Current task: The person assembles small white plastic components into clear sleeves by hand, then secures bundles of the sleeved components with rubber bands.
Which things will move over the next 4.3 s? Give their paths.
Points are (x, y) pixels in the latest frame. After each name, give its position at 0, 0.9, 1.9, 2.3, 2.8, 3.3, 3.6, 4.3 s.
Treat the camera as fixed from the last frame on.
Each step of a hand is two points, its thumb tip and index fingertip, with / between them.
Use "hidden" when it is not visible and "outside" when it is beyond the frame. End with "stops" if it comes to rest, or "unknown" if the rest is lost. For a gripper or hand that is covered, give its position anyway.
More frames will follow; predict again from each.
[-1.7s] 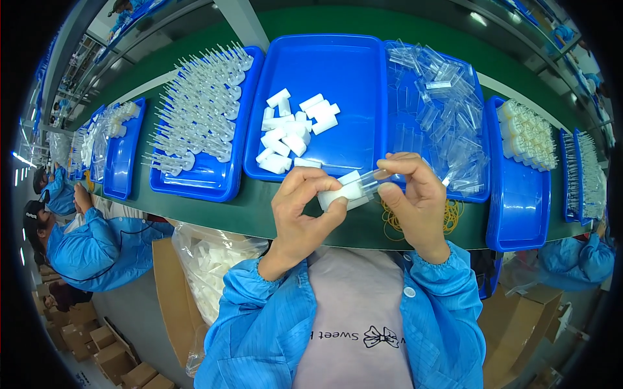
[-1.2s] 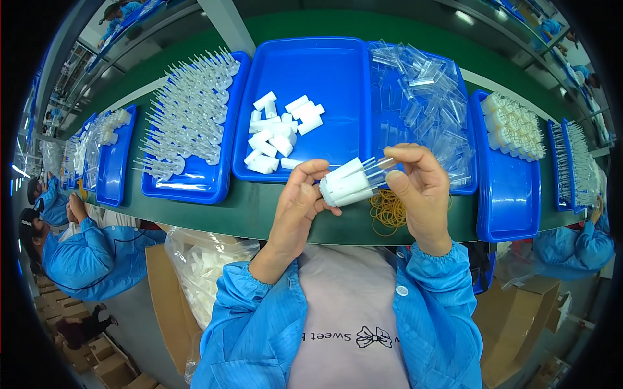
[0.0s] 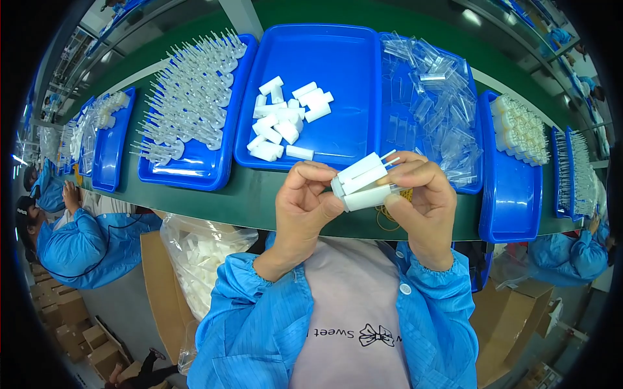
pronged holder with white plastic components: (361, 183) (332, 163) (337, 176) (340, 176) (348, 187) (343, 187) (348, 180) (350, 182)
clear plastic sleeve: hidden hidden (363, 127) (368, 136) (375, 150) (379, 164) (387, 160) (393, 180)
left hand: (343, 203)/(330, 176) (313, 183)/(305, 148) (330, 205)/(316, 160) (332, 208)/(320, 162) (338, 219)/(338, 180) (333, 213)/(319, 164) (334, 204)/(317, 159) (327, 200)/(325, 167)
right hand: (385, 200)/(397, 186) (389, 91)/(391, 82) (362, 131)/(360, 99) (368, 142)/(366, 114) (370, 164)/(378, 126) (394, 157)/(388, 144) (399, 158)/(398, 145) (396, 184)/(406, 167)

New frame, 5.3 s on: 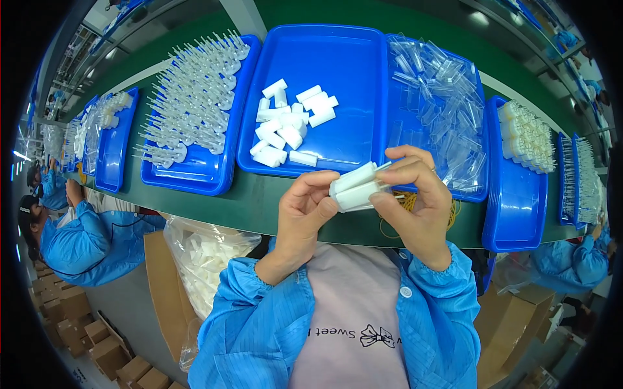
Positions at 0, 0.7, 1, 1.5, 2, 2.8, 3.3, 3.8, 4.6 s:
pronged holder with white plastic components: (356, 189) (348, 173) (347, 176) (356, 182) (359, 186) (364, 193) (367, 197) (374, 204) (377, 211)
clear plastic sleeve: hidden hidden hidden (420, 135) (410, 144) (399, 163) (405, 167) (411, 181) (414, 199)
left hand: (337, 204)/(333, 177) (322, 186)/(329, 161) (332, 198)/(323, 163) (346, 208)/(333, 167) (354, 216)/(344, 176) (355, 221)/(356, 189) (356, 224)/(361, 191) (358, 232)/(367, 200) (357, 239)/(377, 212)
right hand: (376, 196)/(382, 181) (398, 148)/(396, 127) (398, 146)/(397, 118) (421, 132)/(427, 108) (410, 142)/(418, 106) (391, 171)/(401, 138) (392, 177)/(407, 144) (401, 189)/(414, 155) (406, 213)/(425, 173)

